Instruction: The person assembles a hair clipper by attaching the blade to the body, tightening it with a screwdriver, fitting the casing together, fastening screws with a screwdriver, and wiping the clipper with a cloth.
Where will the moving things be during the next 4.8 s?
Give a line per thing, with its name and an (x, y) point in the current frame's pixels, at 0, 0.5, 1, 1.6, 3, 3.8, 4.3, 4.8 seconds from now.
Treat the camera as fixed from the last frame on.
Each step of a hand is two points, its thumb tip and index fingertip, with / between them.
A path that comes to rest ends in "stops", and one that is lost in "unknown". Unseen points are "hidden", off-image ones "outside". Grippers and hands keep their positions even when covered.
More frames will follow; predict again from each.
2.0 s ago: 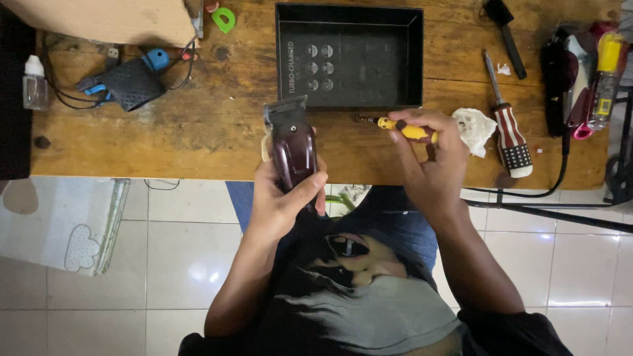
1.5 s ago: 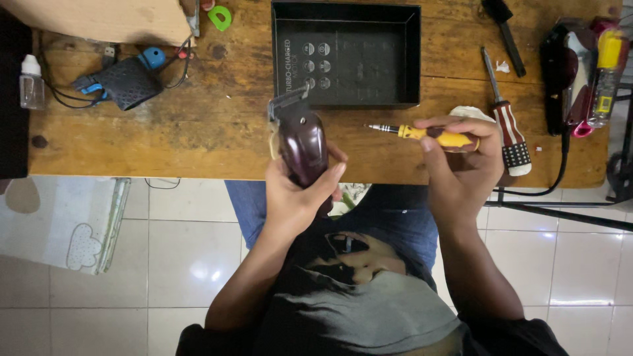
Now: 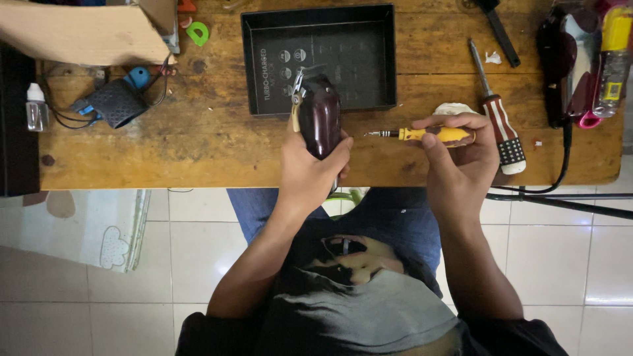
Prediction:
maroon cordless hair clipper: (319, 123) (325, 134) (327, 140) (346, 149) (298, 139) (247, 151) (249, 152) (252, 153)
yellow precision screwdriver: (420, 134) (418, 144) (434, 148) (438, 161) (456, 175) (406, 199) (399, 201) (386, 206)
left hand: (348, 142)/(337, 129) (363, 150)/(356, 141) (360, 160)/(341, 131) (372, 171)/(353, 135) (334, 150)/(312, 109) (282, 149)/(238, 109) (286, 151)/(240, 110) (293, 149)/(241, 113)
right hand: (425, 136)/(447, 124) (427, 146)/(447, 131) (440, 150)/(463, 141) (441, 162)/(470, 146) (460, 178)/(489, 160) (400, 210)/(433, 186) (392, 215)/(420, 192) (388, 224)/(401, 200)

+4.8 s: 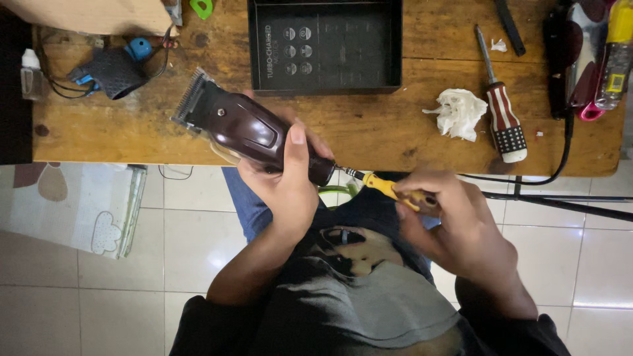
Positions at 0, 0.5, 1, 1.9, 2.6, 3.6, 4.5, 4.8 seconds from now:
maroon cordless hair clipper: (257, 133) (262, 130) (274, 131) (259, 131) (271, 132) (272, 137) (278, 139) (266, 137)
yellow precision screwdriver: (390, 189) (383, 182) (389, 181) (377, 181) (378, 179) (378, 175) (373, 177) (373, 178)
left hand: (299, 129)/(247, 92) (310, 127)/(283, 103) (321, 134)/(267, 97) (309, 129)/(285, 113) (317, 133)/(274, 113) (319, 140)/(263, 101) (325, 141)/(272, 100) (317, 143)/(264, 89)
right hand: (392, 208)/(405, 183) (391, 183)/(399, 176) (386, 189)/(402, 172) (370, 192)/(381, 175) (369, 183)/(381, 170) (360, 181)/(372, 169) (354, 178)/(363, 170) (364, 176)/(363, 181)

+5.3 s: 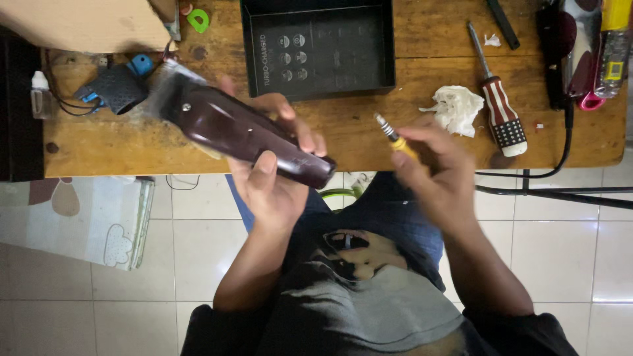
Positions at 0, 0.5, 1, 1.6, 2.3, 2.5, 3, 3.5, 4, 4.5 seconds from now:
maroon cordless hair clipper: (243, 131) (253, 127) (279, 121) (303, 127) (302, 126) (296, 125) (251, 118) (253, 120) (262, 122) (272, 121)
yellow precision screwdriver: (404, 148) (400, 140) (405, 140) (414, 160) (416, 165) (416, 165) (392, 194) (385, 196) (383, 197) (384, 201)
left hand: (271, 156)/(229, 86) (309, 143)/(279, 101) (329, 140)/(306, 105) (354, 146)/(339, 121) (356, 149)/(328, 109) (350, 147)/(320, 106) (294, 129)/(268, 90) (300, 132)/(270, 93) (306, 133)/(279, 96) (318, 135)/(291, 95)
right hand: (393, 157)/(394, 136) (390, 141)/(389, 123) (396, 145)/(396, 123) (403, 168)/(402, 145) (402, 173)/(402, 148) (403, 174)/(403, 150) (387, 204)/(381, 179) (379, 204)/(372, 182) (379, 205)/(370, 183) (377, 209)/(372, 186)

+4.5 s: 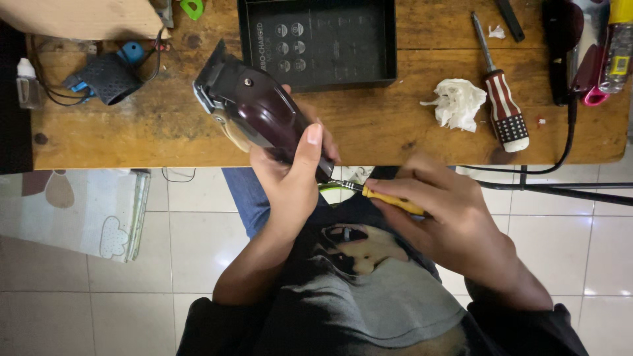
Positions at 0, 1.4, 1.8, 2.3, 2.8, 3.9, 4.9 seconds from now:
maroon cordless hair clipper: (267, 114) (253, 96) (269, 97) stops
yellow precision screwdriver: (383, 197) (378, 186) (371, 169) (367, 177) (372, 172) (365, 176) (371, 173)
left hand: (316, 129)/(288, 87) (299, 104)/(302, 112) (295, 97)/(295, 69) (293, 92)/(309, 102) (300, 92)/(303, 70) (302, 94)/(302, 69) (299, 91)/(304, 78)
right hand: (376, 205)/(370, 182) (375, 199)/(376, 183) (375, 188)/(372, 149) (380, 197)/(364, 146) (383, 193)/(380, 150) (402, 208)/(384, 160) (393, 191)/(394, 159)

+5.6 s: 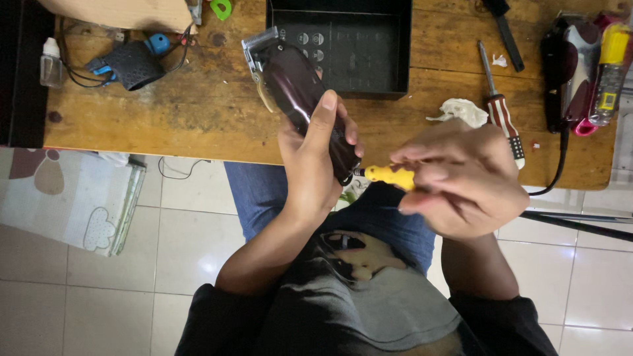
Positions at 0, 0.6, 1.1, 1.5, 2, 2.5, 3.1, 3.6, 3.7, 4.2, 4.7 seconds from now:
maroon cordless hair clipper: (301, 99) (301, 99) (295, 101) (293, 102) (284, 110) (299, 107) (322, 121) (323, 128) (320, 128) (355, 140) (338, 134)
yellow precision screwdriver: (392, 176) (398, 177) (391, 173) (394, 174) (399, 179) (481, 174) (485, 133) (425, 65) (424, 72) stops
crumpled white tissue: (462, 113) (462, 113) (462, 113) (462, 113) (462, 113) (462, 113) (462, 113) (462, 113) (462, 113) (453, 116) (427, 148)
left hand: (327, 100)/(328, 95) (329, 100)/(326, 87) (324, 100)/(329, 110) (322, 104)/(325, 103) (316, 111)/(295, 79) (309, 112)/(323, 80) (343, 137)/(341, 95) (331, 139)/(315, 101) (330, 139)/(321, 106) (312, 146)/(329, 104) (275, 152)/(308, 88)
right hand: (404, 201)/(414, 167) (418, 201)/(421, 168) (397, 178)/(404, 166) (414, 184)/(428, 146) (413, 188)/(437, 156) (507, 188)/(513, 165) (482, 140)/(493, 136) (407, 104)/(424, 68) (427, 119)/(443, 86) (452, 127)/(455, 105) (422, 165)/(409, 153)

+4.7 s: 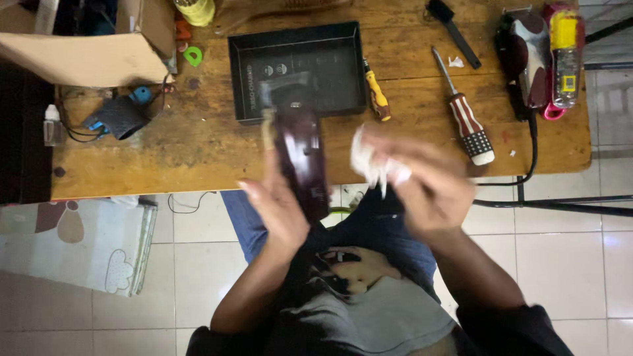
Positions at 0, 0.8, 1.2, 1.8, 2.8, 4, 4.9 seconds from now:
maroon cordless hair clipper: (302, 158) (330, 158) (248, 142) (344, 149) (370, 153) (378, 161) (370, 165)
crumpled white tissue: (376, 161) (347, 114) (329, 211) hidden hidden hidden hidden
left hand: (237, 184)/(272, 121) (284, 187)/(309, 134) (225, 159)/(267, 128) (356, 167)/(319, 132) (333, 156)/(335, 130) (335, 163)/(336, 144) (331, 162)/(337, 151)
right hand: (375, 178)/(359, 168) (354, 138)/(348, 122) (354, 212)/(340, 201) (345, 199)/(342, 149) (365, 205)/(348, 164) (361, 199)/(364, 173) (365, 195)/(364, 165)

